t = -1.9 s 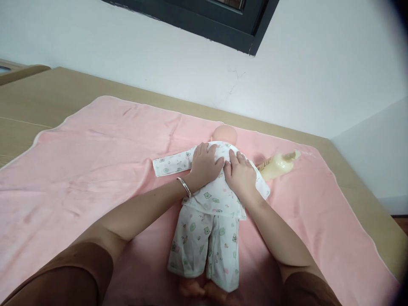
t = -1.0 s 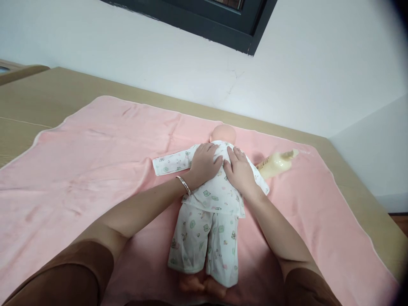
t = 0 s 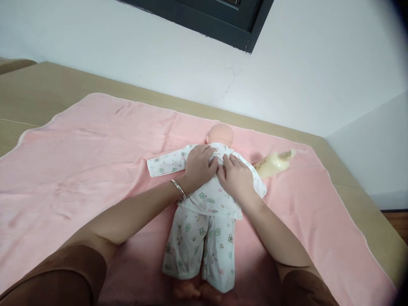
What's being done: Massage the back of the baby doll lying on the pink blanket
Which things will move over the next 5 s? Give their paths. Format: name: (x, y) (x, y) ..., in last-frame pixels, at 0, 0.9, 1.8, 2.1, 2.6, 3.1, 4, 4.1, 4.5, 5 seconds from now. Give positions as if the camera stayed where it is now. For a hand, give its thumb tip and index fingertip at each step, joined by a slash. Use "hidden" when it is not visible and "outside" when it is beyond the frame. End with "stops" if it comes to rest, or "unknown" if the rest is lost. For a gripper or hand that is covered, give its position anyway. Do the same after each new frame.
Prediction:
left hand: (215, 158)/(216, 150) (215, 157)/(214, 147) (212, 158)/(214, 148) (214, 159)/(217, 153) (213, 158)/(217, 152) (213, 158)/(215, 148) (211, 150)/(212, 141) (211, 150)/(212, 142) (211, 150)/(214, 145) (211, 152)/(215, 147)
right hand: (221, 166)/(224, 154) (222, 161)/(224, 148) (220, 165)/(223, 151) (220, 164)/(223, 150) (221, 163)/(223, 149) (222, 164)/(224, 150) (217, 168)/(216, 151) (219, 168)/(220, 149) (216, 168)/(212, 154) (216, 168)/(212, 155)

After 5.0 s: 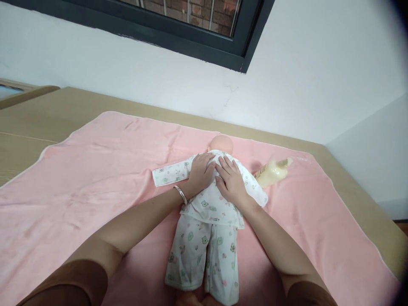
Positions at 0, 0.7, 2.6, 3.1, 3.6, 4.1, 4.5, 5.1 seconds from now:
left hand: (212, 162)/(216, 157) (231, 187)/(233, 168) unknown
right hand: (217, 177)/(213, 164) (249, 197)/(244, 167) (233, 204)/(240, 166) (203, 262)/(215, 186) (169, 284)/(201, 216) (189, 275)/(207, 199) (186, 226)/(188, 179) (208, 170)/(199, 161)

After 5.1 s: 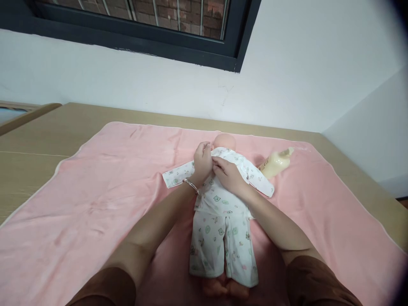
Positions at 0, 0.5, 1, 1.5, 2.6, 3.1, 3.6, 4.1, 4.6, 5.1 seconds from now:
left hand: (208, 146)/(212, 146) (213, 152)/(218, 158) (212, 152)/(218, 155) (213, 152)/(218, 156) (223, 161)/(222, 152) (224, 161)/(225, 157) stops
right hand: (216, 166)/(206, 159) (220, 166)/(218, 155) (219, 170)/(213, 160) (224, 167)/(216, 160) (229, 160)/(233, 156) (230, 162)/(230, 155) (231, 163)/(228, 152) stops

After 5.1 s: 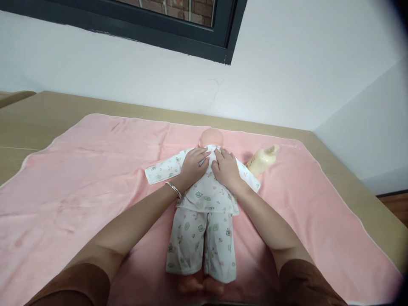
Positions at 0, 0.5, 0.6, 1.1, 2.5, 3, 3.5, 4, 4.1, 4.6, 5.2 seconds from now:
left hand: (207, 158)/(212, 154) (207, 157)/(205, 149) (207, 157)/(206, 149) (207, 158)/(208, 152) (206, 159)/(208, 152) (206, 158)/(204, 149) (206, 159)/(204, 149) (209, 160)/(212, 157) (208, 160)/(211, 159) (208, 158)/(212, 155) (205, 158)/(208, 152)

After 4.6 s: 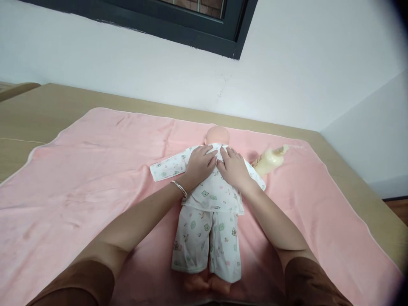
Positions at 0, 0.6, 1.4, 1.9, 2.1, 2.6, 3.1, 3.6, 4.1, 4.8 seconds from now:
left hand: (214, 156)/(218, 153) (211, 156)/(214, 149) (211, 156)/(213, 148) (211, 156)/(212, 147) (211, 156)/(212, 148) (215, 162)/(218, 155) (217, 160)/(218, 154) (216, 160)/(218, 155) (213, 157)/(213, 147) (208, 153)/(213, 146)
right hand: (219, 161)/(221, 148) (219, 159)/(220, 146) (219, 160)/(221, 148) (219, 160)/(221, 147) (218, 160)/(221, 147) (220, 163)/(222, 151) (221, 160)/(225, 150) (221, 161)/(224, 150) (222, 156)/(227, 146) (215, 164)/(213, 151)

